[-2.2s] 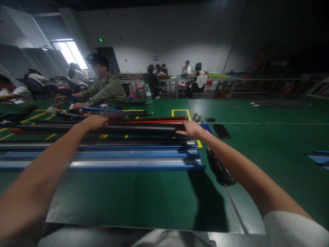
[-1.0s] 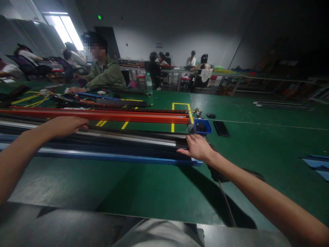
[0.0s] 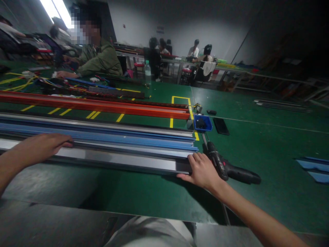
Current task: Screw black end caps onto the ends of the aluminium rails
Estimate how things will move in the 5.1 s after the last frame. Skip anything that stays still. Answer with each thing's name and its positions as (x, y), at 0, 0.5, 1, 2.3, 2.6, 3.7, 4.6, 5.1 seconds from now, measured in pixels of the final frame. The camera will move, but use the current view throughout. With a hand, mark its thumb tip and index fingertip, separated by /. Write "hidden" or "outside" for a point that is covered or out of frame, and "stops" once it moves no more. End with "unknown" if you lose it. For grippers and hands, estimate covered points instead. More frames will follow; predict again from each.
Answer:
black and silver aluminium rail: (90, 157) (91, 164) (93, 165) (104, 165) stops
black and silver aluminium rail: (87, 126) (87, 126) (87, 126) (90, 123) (91, 123) (93, 120) (95, 118) (96, 117)
left hand: (63, 147)/(71, 145) (61, 158)/(72, 152) (65, 159)/(75, 153) unknown
right hand: (177, 174)/(189, 162) (177, 177)/(186, 162) (176, 176)/(183, 156) (179, 131)/(180, 128) (179, 129)/(180, 127) (177, 123)/(181, 116) (177, 121)/(181, 113) (177, 120)/(181, 113)

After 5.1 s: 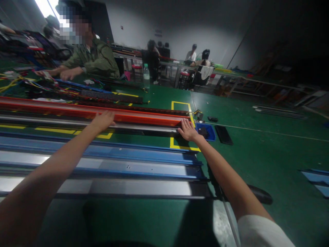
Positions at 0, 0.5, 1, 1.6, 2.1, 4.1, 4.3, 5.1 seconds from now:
black and silver aluminium rail: (88, 125) (87, 124) (87, 123) (90, 121) (93, 120) (83, 121) stops
blue aluminium rail: (95, 150) (95, 150) (95, 150) (95, 150) (95, 150) (87, 146) (87, 146) (87, 142)
left hand: (115, 122)/(115, 115) (115, 122)/(114, 117) (115, 121)/(114, 116) (117, 120)/(115, 114) (118, 119)/(115, 114) (99, 139)/(100, 140) (99, 138)/(101, 139) (101, 134)/(105, 135)
right hand: (178, 128)/(182, 120) (178, 127)/(181, 119) (179, 127)/(181, 118) (179, 125)/(181, 118) (179, 125)/(180, 119) (179, 147)/(179, 136) (179, 145)/(179, 134) (178, 140)/(180, 129)

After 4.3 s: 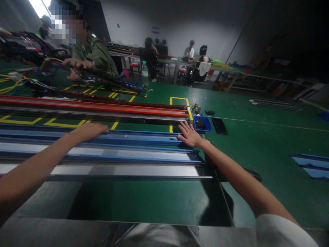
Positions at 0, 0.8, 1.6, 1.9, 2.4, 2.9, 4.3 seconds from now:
blue aluminium rail: (93, 138) (92, 135) (91, 133) (90, 132) (95, 132) (95, 130) (96, 125)
left hand: (103, 131)/(105, 132) (105, 127)/(108, 129) (107, 125)/(110, 127) (107, 125)/(109, 126) (106, 125)/(110, 126) (108, 123)/(110, 123) (114, 120)/(115, 115)
right hand: (177, 135)/(178, 126) (177, 131)/(178, 121) (178, 130)/(179, 119) (178, 129)/(179, 119) stops

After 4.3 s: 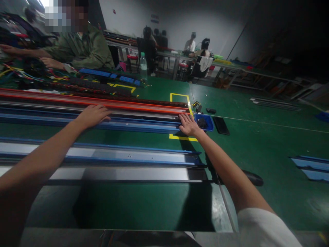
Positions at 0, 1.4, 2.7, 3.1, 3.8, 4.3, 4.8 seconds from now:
blue and silver aluminium rail: (93, 154) (93, 154) (90, 149) (89, 144) (88, 138) (87, 135) (81, 130)
left hand: (110, 117)/(111, 112) (114, 115)/(109, 114) (116, 143)/(110, 142) (118, 139)/(111, 137) (120, 133)/(113, 132) (122, 129)/(119, 124) (123, 127)/(117, 125)
right hand: (180, 126)/(180, 116) (180, 123)/(180, 118) (180, 144)/(182, 133) (180, 140)/(182, 129) (179, 132)/(180, 125) (178, 130)/(178, 124) (177, 128)/(178, 122)

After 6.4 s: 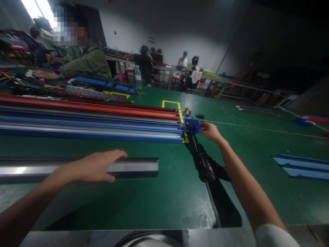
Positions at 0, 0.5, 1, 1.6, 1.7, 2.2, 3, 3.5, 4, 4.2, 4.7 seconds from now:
black and silver aluminium rail: (54, 168) (44, 166) (54, 164) (58, 165) (60, 164) (65, 165) (58, 167) (58, 167) (63, 164) (67, 164) (75, 163)
black end cap: hidden hidden (176, 140) (169, 153) (170, 152) (170, 154) (167, 157) (174, 149) (170, 157) (171, 159) (179, 154)
left hand: (113, 178)/(126, 158) (129, 181)/(144, 154) (151, 175)/(156, 156) stops
right hand: (200, 130)/(197, 127) (190, 128)/(188, 127) (178, 143)/(178, 143) (173, 149)/(173, 144) (174, 149)/(172, 144) (168, 160)/(172, 150) (168, 161)/(169, 150) (177, 148)/(175, 151) (170, 158)/(172, 154) (173, 155)/(174, 161) (180, 150)/(176, 156)

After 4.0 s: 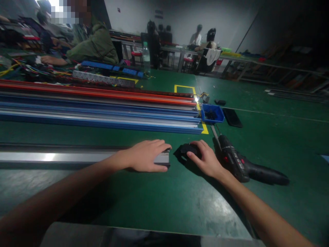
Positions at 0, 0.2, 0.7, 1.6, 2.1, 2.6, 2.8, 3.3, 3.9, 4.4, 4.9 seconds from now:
black and silver aluminium rail: (67, 156) (73, 156) (85, 154) (63, 158) (67, 156) (70, 157) (70, 157) (71, 158) (73, 157) (76, 154) (81, 154)
black end cap: (188, 150) (189, 152) (199, 146) (167, 154) (165, 159) (169, 161) (171, 161) (174, 158) (182, 155) (172, 154) (164, 151)
left hand: (168, 170)/(172, 149) (167, 170)/(171, 149) (167, 170)/(170, 151) (157, 169)/(159, 155) (161, 170)/(168, 152) (161, 170)/(169, 150) (161, 170)/(169, 149) (161, 170)/(169, 146) (161, 170)/(169, 146) (161, 164)/(169, 141) (162, 162)/(170, 141)
right hand: (188, 151)/(189, 147) (191, 148)/(191, 154) (201, 143)/(195, 149) (170, 151)/(170, 149) (170, 152)/(172, 148) (178, 157)/(173, 153) (180, 158)/(177, 157) (181, 155)/(179, 153) (188, 154)/(186, 154) (180, 159)/(175, 150) (167, 156)/(167, 147)

